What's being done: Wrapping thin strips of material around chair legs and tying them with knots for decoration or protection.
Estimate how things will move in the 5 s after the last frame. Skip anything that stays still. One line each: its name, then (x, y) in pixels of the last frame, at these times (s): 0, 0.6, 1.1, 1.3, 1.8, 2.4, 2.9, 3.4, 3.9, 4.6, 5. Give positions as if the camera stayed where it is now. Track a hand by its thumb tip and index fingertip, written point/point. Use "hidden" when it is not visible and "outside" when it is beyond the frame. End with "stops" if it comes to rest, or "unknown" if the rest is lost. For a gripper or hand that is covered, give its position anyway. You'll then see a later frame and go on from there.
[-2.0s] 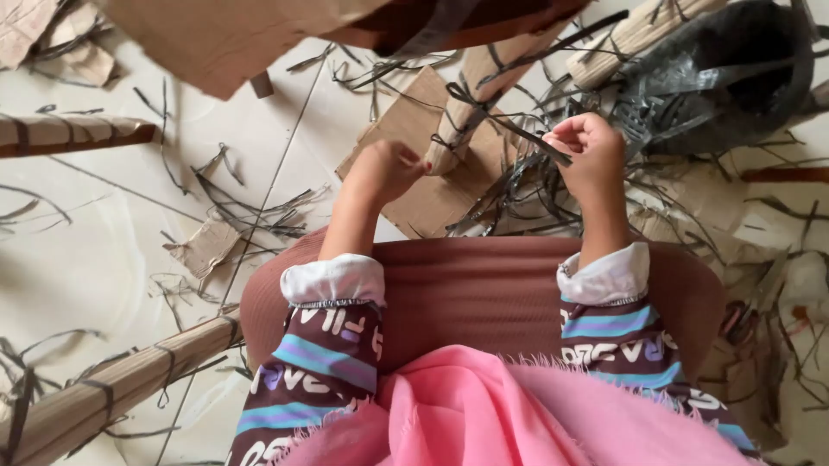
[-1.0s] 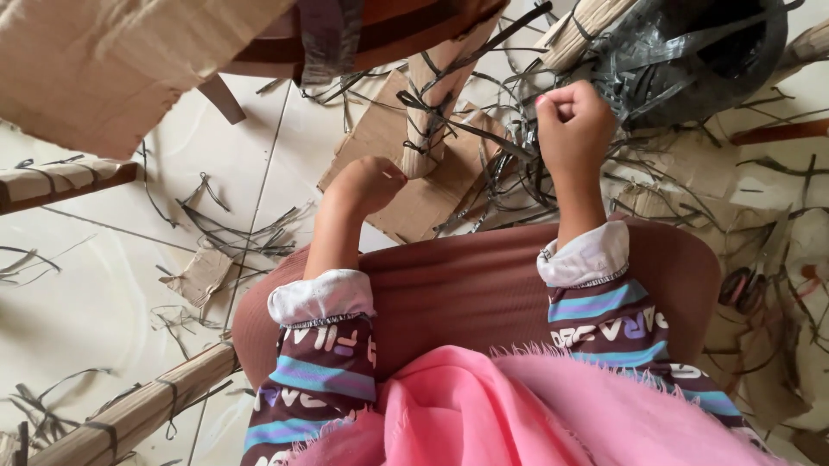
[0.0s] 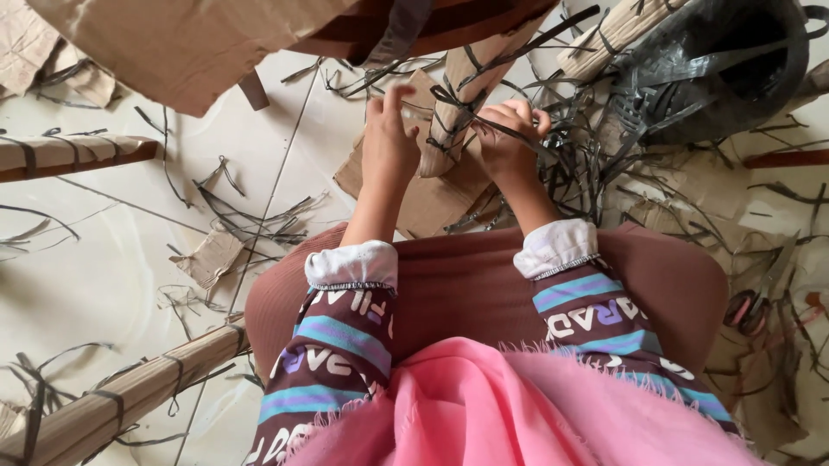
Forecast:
thin black tying strip: (439, 146) (432, 145) (434, 181) (440, 190) (441, 190) (444, 174) (431, 181) (430, 181) (424, 186) (451, 157) (449, 161)
left hand: (415, 132)/(411, 92) (410, 148)/(416, 149) (438, 185)/(432, 180) (435, 185)/(432, 180) (436, 179)/(433, 179) (427, 176)/(416, 166) (413, 171)/(425, 165) (422, 192)/(430, 178) (409, 158)/(410, 171) (385, 130)/(397, 139) (400, 131)/(407, 141)
right hand: (469, 118)/(477, 126) (461, 132)/(466, 140) (463, 170)/(459, 165) (458, 189)/(454, 186) (439, 192)/(446, 184) (440, 178)/(446, 174) (428, 189)/(440, 186) (433, 186)/(438, 179) (422, 208)/(427, 203) (479, 156)/(481, 154) (492, 168)/(487, 165)

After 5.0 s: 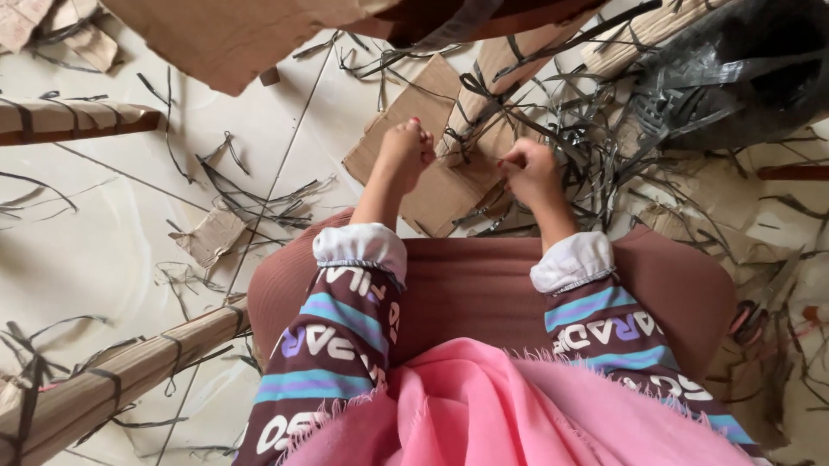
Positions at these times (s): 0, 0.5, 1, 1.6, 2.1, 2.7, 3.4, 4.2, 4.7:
wooden chair with cardboard wrapping: (434, 23) (434, 23) (434, 23) (434, 23) (434, 23) (434, 23) (434, 23) (434, 23) outside
thin black tying strip: (464, 153) (446, 166) (451, 176) (449, 180) (445, 172) (449, 157) (454, 154) (457, 148) hidden
left hand: (415, 118)/(421, 128) (429, 114)/(426, 125) (449, 157)/(439, 155) (450, 169)/(444, 159) (445, 156)/(439, 157) (446, 162)/(436, 163) (446, 163)/(449, 156) (445, 155)/(438, 156) (503, 127)/(476, 77)
right hand: (507, 163)/(502, 160) (450, 208)/(452, 208) (454, 216)/(452, 213) (461, 181)/(455, 192) (452, 174)/(447, 164) (448, 159)/(455, 156) (453, 161)/(464, 153) (466, 157)/(474, 155) (460, 154)/(468, 133)

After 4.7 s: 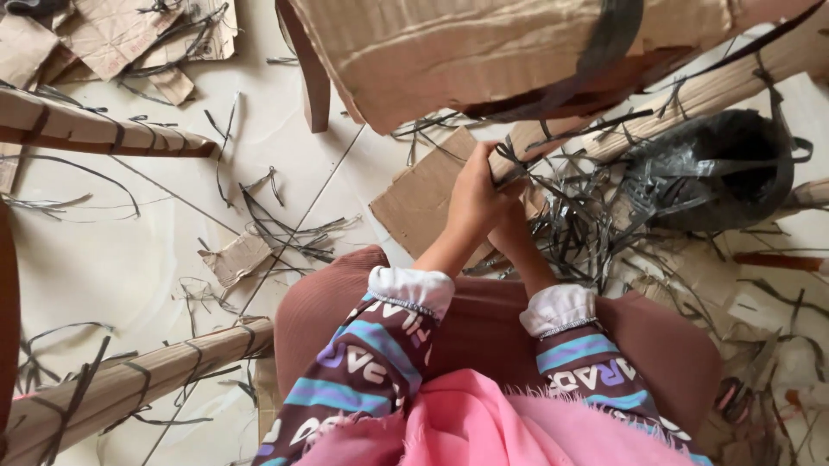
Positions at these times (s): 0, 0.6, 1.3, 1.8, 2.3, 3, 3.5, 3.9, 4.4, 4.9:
wooden chair with cardboard wrapping: (531, 65) (510, 18) outside outside outside (404, 2) outside outside outside outside
left hand: (523, 186)/(503, 145) (499, 169)/(484, 135) (393, 143)/(373, 140) (346, 148)/(348, 141) (350, 147)/(359, 133) (346, 147)/(339, 148) (351, 140)/(334, 141) (356, 150)/(348, 142) (433, 187)/(422, 173) (514, 103)/(499, 44)
right hand: (477, 208)/(486, 191) (450, 207)/(450, 186) (403, 201)/(395, 176) (357, 197)/(341, 173) (390, 155)/(373, 124) (397, 187)/(389, 174) (397, 159)/(398, 124) (519, 200)/(518, 208) (452, 210)/(453, 175) (554, 92)/(593, 63)

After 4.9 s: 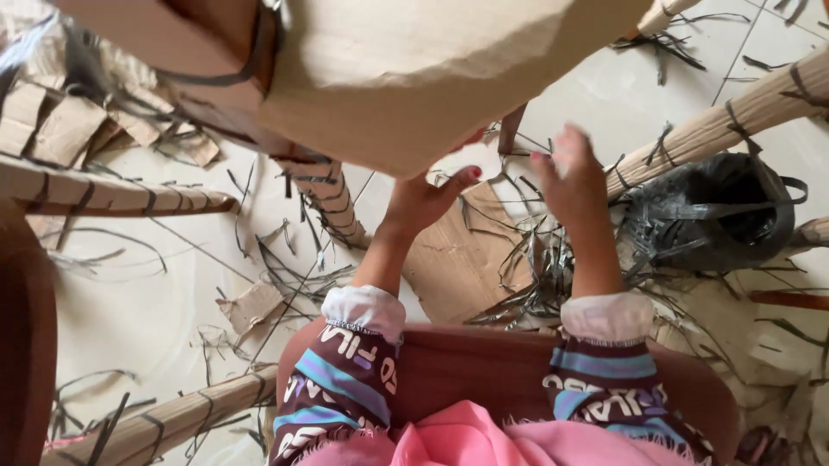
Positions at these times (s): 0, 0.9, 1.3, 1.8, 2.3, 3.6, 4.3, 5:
wooden chair with cardboard wrapping: (382, 71) (394, 66) (417, 39) (394, 35) (374, 53) (395, 75) stops
left hand: (489, 172)/(470, 124) (425, 187)/(399, 156) (387, 173)/(407, 141) (311, 157)/(328, 122) (247, 124)/(279, 104) (489, 286)/(469, 270) (550, 361)/(557, 354) (638, 361)/(642, 354)
right hand: (531, 156)/(567, 129) (575, 10)/outside (607, 36)/(595, 22) (564, 78)/(538, 74) (519, 139)/(509, 109) (508, 311)/(510, 296) (629, 379)/(640, 365) (732, 429)/(752, 407)

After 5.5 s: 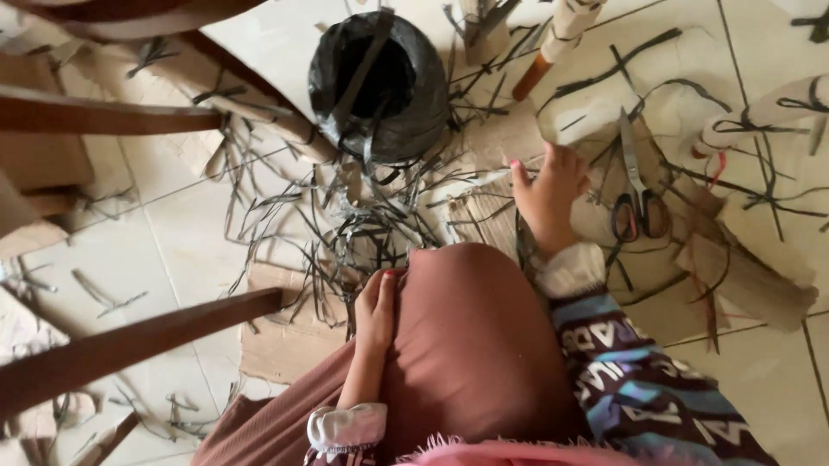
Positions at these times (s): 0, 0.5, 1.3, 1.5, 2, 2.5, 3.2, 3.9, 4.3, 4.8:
long brown cardboard piece: (496, 145) (481, 153) (148, 302) (139, 381) (162, 371) (157, 320) (163, 320) (136, 357) (172, 331) (172, 331)
left hand: (388, 272)/(404, 267) (388, 267)/(404, 265) (297, 354)/(291, 342) (258, 367)/(206, 339) (189, 355)/(162, 361) (154, 359)/(159, 359) (164, 371)/(136, 374) (117, 402)/(105, 391) (190, 365)/(183, 354) (209, 368)/(145, 365)
right hand: (514, 168)/(543, 147) (519, 163)/(527, 174) (105, 328)/(143, 279) (107, 369)/(119, 363) (99, 410)/(92, 402) (197, 338)/(172, 311) (197, 336)/(173, 302) (198, 337)/(173, 310) (243, 311)/(235, 293) (310, 279)/(309, 275)

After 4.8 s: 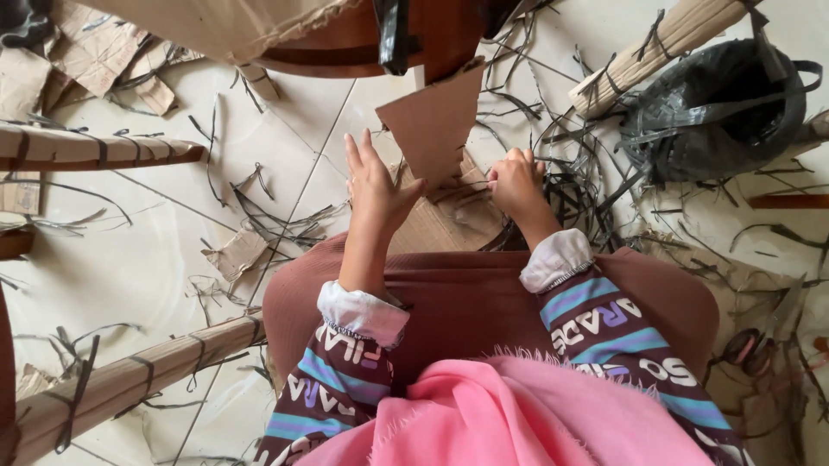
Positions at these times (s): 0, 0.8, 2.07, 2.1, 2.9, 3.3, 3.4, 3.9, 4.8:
long brown cardboard piece: (434, 127) (489, 151) (422, 149) (421, 148) (434, 137) (440, 144) (439, 140) (444, 125) (427, 129)
left hand: (424, 186)/(366, 131) (427, 159)/(422, 141) (378, 143)/(309, 94) (389, 146)/(315, 94) (439, 112)/(424, 98) (446, 110)/(410, 104) (445, 111)/(410, 109) (450, 97)/(414, 99) (431, 117)/(411, 103)
right hand: (486, 188)/(490, 185) (559, 124)/(552, 126) (477, 158)/(478, 153) (477, 159)/(479, 154) (553, 127)/(535, 114) (568, 117)/(554, 113) (554, 122)/(543, 116) (502, 132)/(494, 110) (498, 87)/(494, 73)

